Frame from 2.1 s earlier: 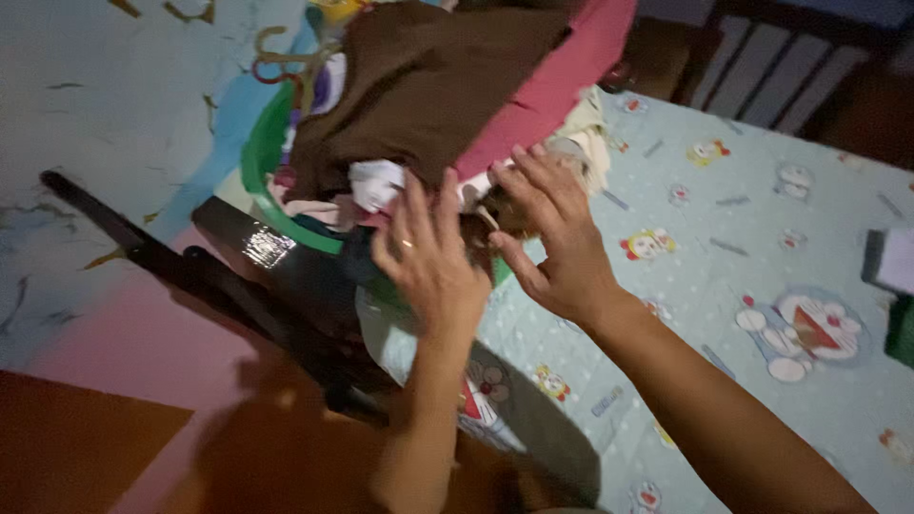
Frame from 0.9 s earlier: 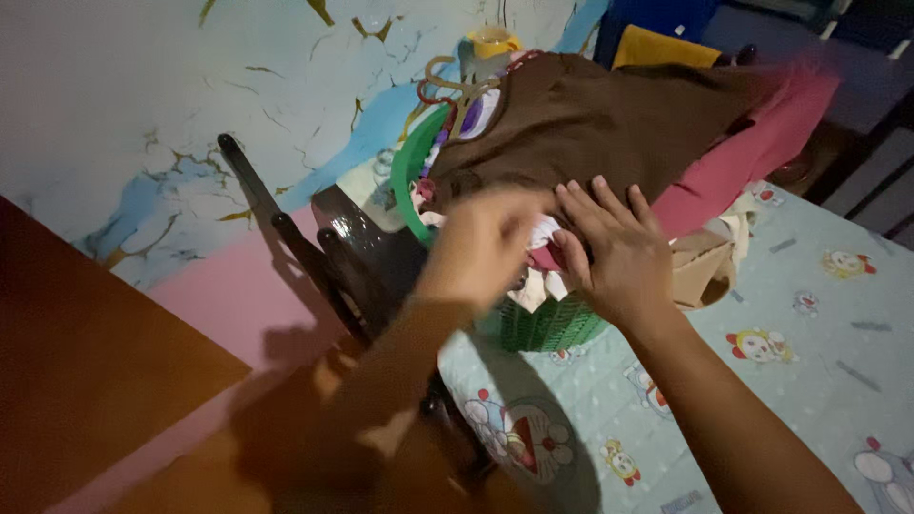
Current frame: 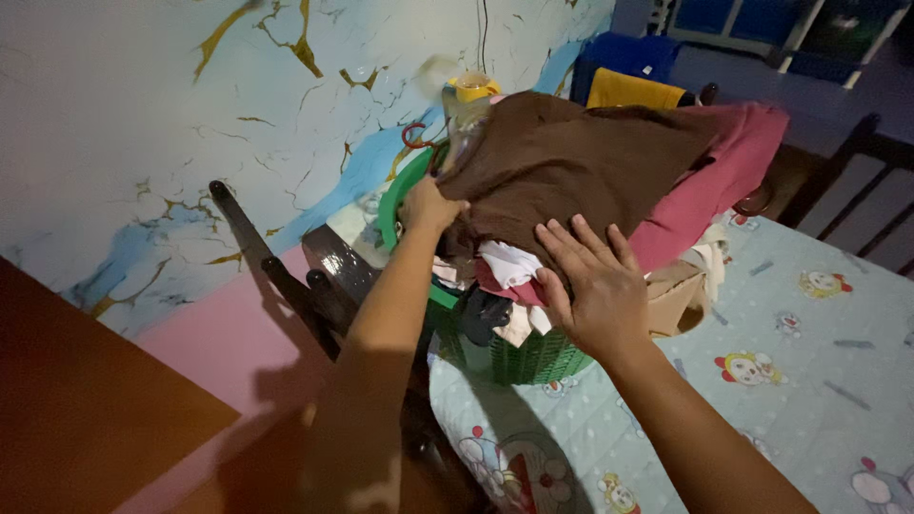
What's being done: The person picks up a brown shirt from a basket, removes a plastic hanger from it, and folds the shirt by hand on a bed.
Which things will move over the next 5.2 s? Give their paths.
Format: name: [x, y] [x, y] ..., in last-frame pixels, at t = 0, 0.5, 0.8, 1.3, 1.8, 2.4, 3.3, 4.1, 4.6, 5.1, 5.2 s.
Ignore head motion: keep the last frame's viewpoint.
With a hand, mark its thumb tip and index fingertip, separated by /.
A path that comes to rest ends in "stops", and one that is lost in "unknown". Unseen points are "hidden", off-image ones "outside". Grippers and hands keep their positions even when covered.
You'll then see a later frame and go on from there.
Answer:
brown shirt: [571, 168] [613, 174] [592, 224] [706, 337] [689, 387] [626, 358] [682, 343] [662, 313] [671, 320] [646, 395] [648, 401]
olive plastic hanger: [460, 126] [574, 107] [728, 222] outside outside outside [673, 490] [673, 490] [673, 490] [673, 490] hidden
left hand: [468, 203]/[437, 184] [530, 181]/[509, 163] [642, 283]/[627, 246] outside/[807, 508] outside [664, 467]/[675, 457] [539, 371]/[553, 342] [539, 374]/[534, 313] [567, 376]/[543, 325] [576, 410]/[591, 352] [585, 416]/[609, 374]
right hand: [541, 272]/[541, 228] [543, 284]/[555, 232] [660, 308]/[644, 265] [807, 461]/[792, 481] outside outside [569, 377]/[584, 360] [587, 341]/[590, 343] [668, 348]/[635, 343] outside/[749, 504] outside

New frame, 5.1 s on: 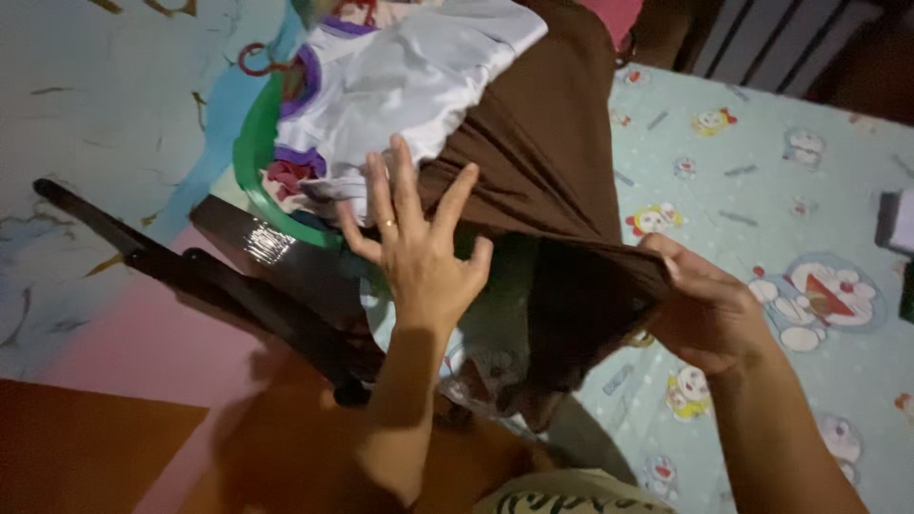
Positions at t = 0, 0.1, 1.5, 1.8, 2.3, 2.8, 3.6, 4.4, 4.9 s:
brown shirt: [543, 200] [550, 206] [666, 347] [751, 402] [772, 365] [690, 404] [754, 403] [735, 383] [709, 379]
olive plastic hanger: [638, 338] hidden hidden [760, 414] [859, 407] [841, 460] [827, 427] [793, 421] [765, 427]
left hand: [479, 238]/[470, 172] [489, 241]/[493, 188] [693, 385]/[686, 406] [689, 348]/[712, 348] [630, 318]/[641, 308] [575, 393]/[575, 376] [734, 367]/[709, 331] [721, 345]/[725, 325] [686, 292]/[691, 281]
right hand: [676, 269]/[653, 266] [695, 286]/[665, 277] [730, 439]/[716, 424] [746, 454]/[698, 459] [818, 432]/[799, 408] [799, 484]/[790, 461] [853, 429]/[832, 405] [793, 414]/[791, 386] [775, 443]/[782, 421]

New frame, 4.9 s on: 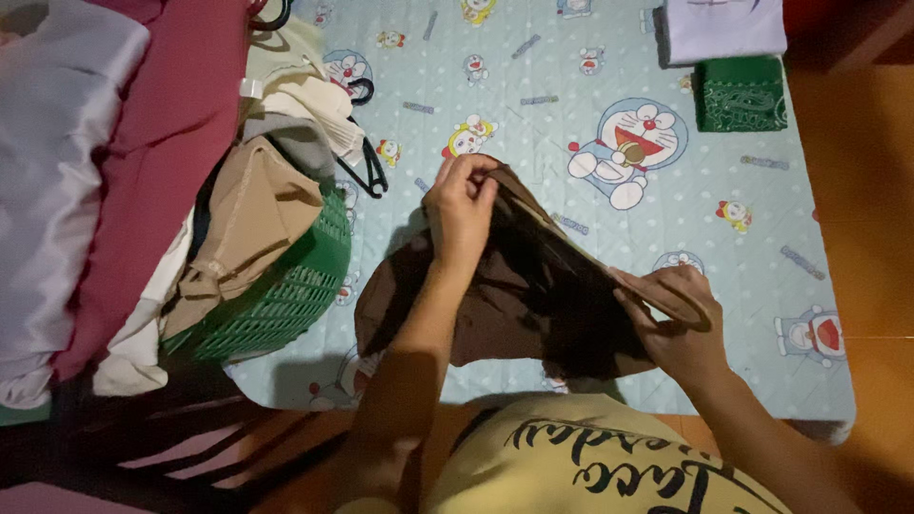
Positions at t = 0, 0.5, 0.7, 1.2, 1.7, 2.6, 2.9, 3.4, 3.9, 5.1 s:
brown shirt: [514, 293] [519, 294] [502, 281] [483, 296] [480, 279] [480, 279] [480, 279] [514, 276] [527, 280] [637, 215]
olive plastic hanger: [614, 274] [641, 218] [685, 163] [675, 161] [539, 163] [382, 103] [383, 121] stops
left hand: [490, 180]/[487, 168] [536, 228]/[545, 217] [560, 265]/[565, 248] [548, 313]/[540, 279] [513, 269]/[480, 214] [404, 160]/[373, 139] [428, 207]/[416, 185] [510, 318]/[509, 297] [584, 305]/[601, 287] [484, 250]/[468, 234]
right hand: [618, 294]/[615, 271] [673, 261]/[670, 250] [727, 204]/[722, 185] [711, 183]/[698, 174] [561, 185]/[552, 179] [509, 245]/[498, 236] [539, 261]/[529, 253] [590, 315]/[606, 290] [600, 314]/[605, 300] [606, 270]/[609, 233]

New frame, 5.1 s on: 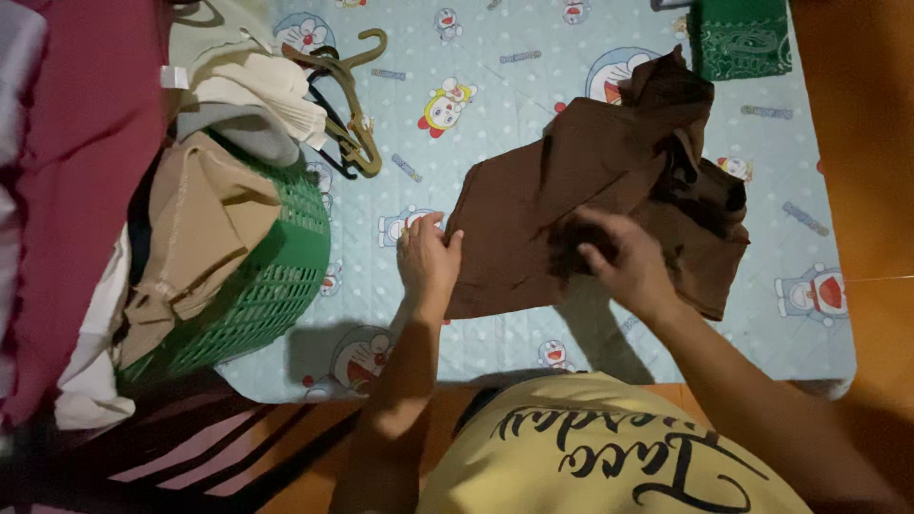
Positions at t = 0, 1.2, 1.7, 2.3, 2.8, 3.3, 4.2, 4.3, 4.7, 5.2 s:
brown shirt: [600, 200] [624, 195] [624, 196] [626, 197] [626, 197] [604, 214] [609, 215] [609, 214] [600, 225] [573, 248]
left hand: [459, 235]/[440, 218] [551, 262]/[538, 225] [555, 252]/[544, 251] [549, 258]/[552, 259] [524, 245]/[526, 241] [394, 243]/[413, 229] [525, 299]/[529, 254] [510, 290]/[529, 252] [476, 252]/[488, 244] [429, 226]/[436, 209]
right hand: [582, 250]/[583, 210] [575, 249]/[562, 258] [557, 277]/[556, 259] [562, 268]/[564, 256] [614, 235]/[594, 239] [725, 230]/[698, 217] [656, 265]/[646, 236] [654, 254]/[646, 243] [673, 211]/[642, 205] [662, 215]/[656, 190]

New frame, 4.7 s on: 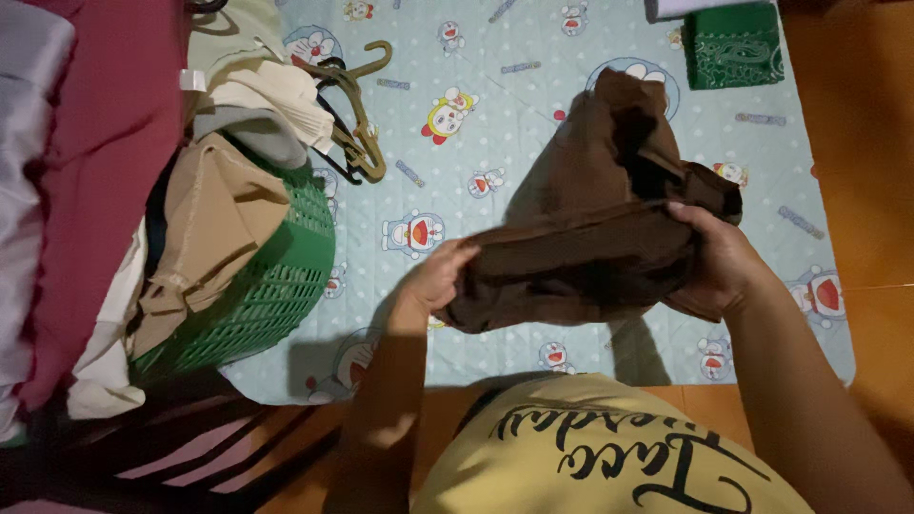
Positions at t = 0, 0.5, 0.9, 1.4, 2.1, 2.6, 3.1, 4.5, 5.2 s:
brown shirt: [600, 221] [574, 245] [575, 236] [584, 233] [585, 233] [586, 223] [571, 233] [579, 249] [552, 247]
left hand: [479, 251]/[490, 244] [432, 226]/[439, 210] [454, 224]/[465, 199] [542, 232]/[535, 228] [463, 167]/[467, 165] [535, 281]/[542, 259] [523, 278]/[527, 271] [534, 226]/[522, 221] [490, 179]/[481, 183]
right hand: [671, 205]/[641, 202] [661, 211]/[654, 187] [636, 235]/[642, 211] [589, 321]/[590, 310] [613, 295]/[626, 300] [564, 261]/[583, 248] [638, 176]/[607, 183] [582, 268]/[602, 240] [643, 212]/[616, 211]

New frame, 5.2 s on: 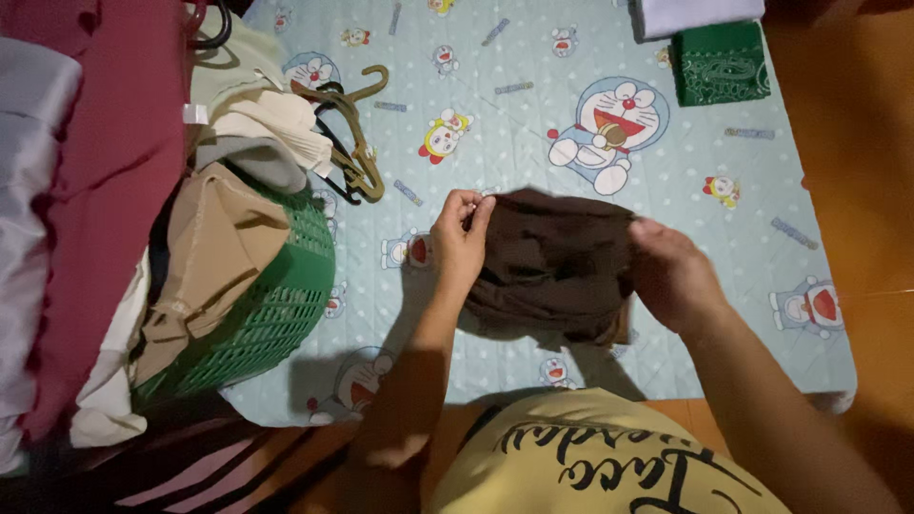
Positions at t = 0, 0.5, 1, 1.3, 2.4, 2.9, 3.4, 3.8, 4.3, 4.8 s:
brown shirt: [550, 264] [566, 265] [565, 272] [542, 263] [552, 275] [589, 269] [587, 262] [581, 262] stops
left hand: [487, 199]/[480, 202] [540, 232]/[524, 223] [555, 242]/[547, 241] [492, 189]/[497, 205] [495, 203]/[511, 229] [574, 280]/[556, 265] [518, 236]/[488, 237] [473, 208]/[462, 215] [554, 255]/[530, 212] [496, 196]/[490, 189]
right hand: [638, 229]/[612, 229] [652, 210]/[609, 207] [595, 251]/[593, 217] [571, 302]/[593, 266] [583, 232]/[583, 248] [662, 174]/[612, 188] [695, 169]/[645, 181] [698, 175]/[650, 189] [667, 179]/[622, 194] [656, 208]/[659, 204]

